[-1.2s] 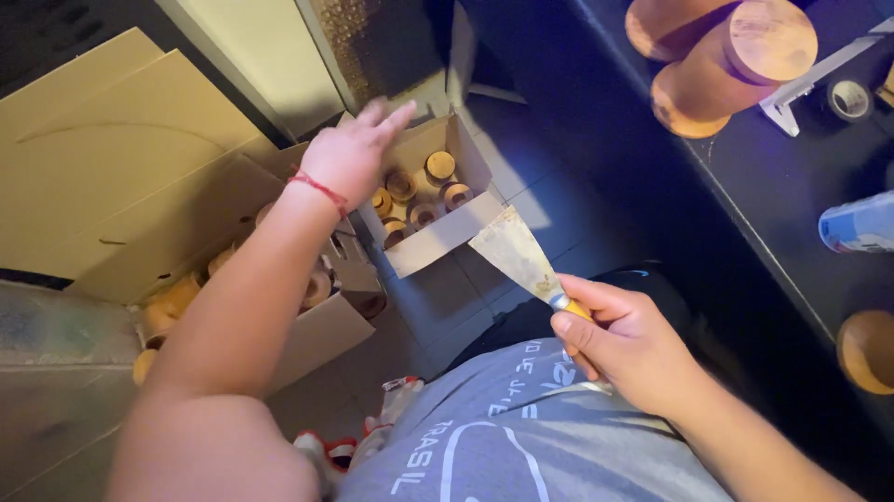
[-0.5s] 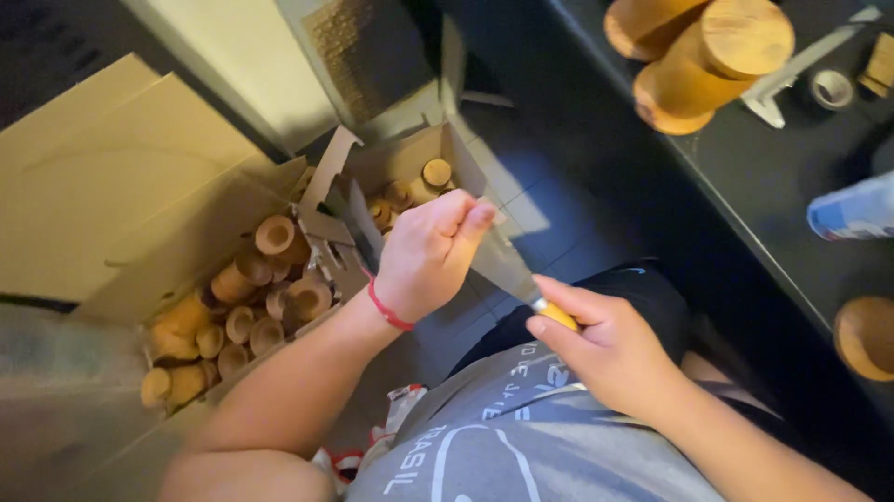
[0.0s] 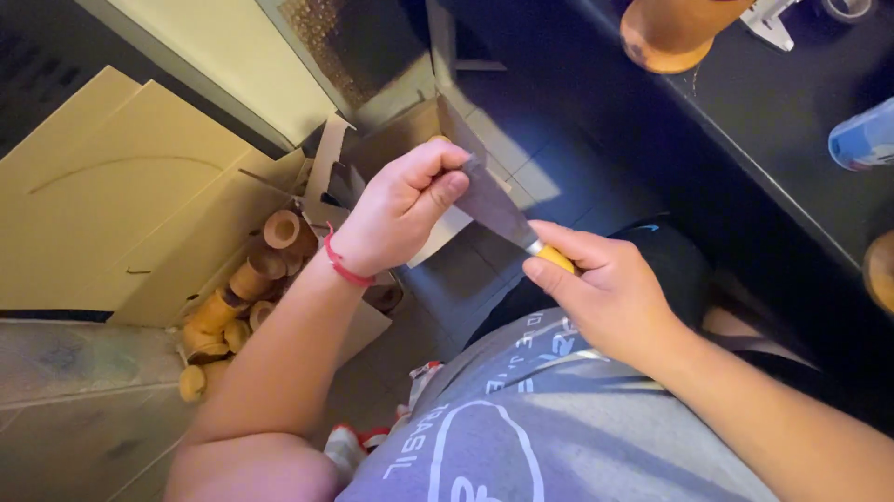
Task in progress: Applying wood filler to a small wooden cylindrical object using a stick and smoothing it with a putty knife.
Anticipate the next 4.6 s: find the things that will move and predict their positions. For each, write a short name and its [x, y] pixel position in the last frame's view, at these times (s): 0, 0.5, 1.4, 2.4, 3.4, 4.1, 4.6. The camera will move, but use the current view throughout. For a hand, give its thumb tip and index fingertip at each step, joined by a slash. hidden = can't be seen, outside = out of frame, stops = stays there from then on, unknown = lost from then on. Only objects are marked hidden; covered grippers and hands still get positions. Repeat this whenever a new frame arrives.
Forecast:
putty knife with yellow handle: [508, 220] [466, 125] [496, 179] [869, 328] outside outside outside
turned wooden cylinder: [881, 272] [881, 272] [881, 272] [881, 272] [881, 272] [881, 272] [888, 241]
left hand: [466, 174]/[466, 185] [397, 82]/[391, 141] [447, 238]/[442, 214] [855, 284]/[811, 284] outside outside outside
right hand: [533, 263]/[530, 223] [491, 165]/[475, 140] [523, 212]/[500, 191] [874, 402]/[858, 362] outside outside outside

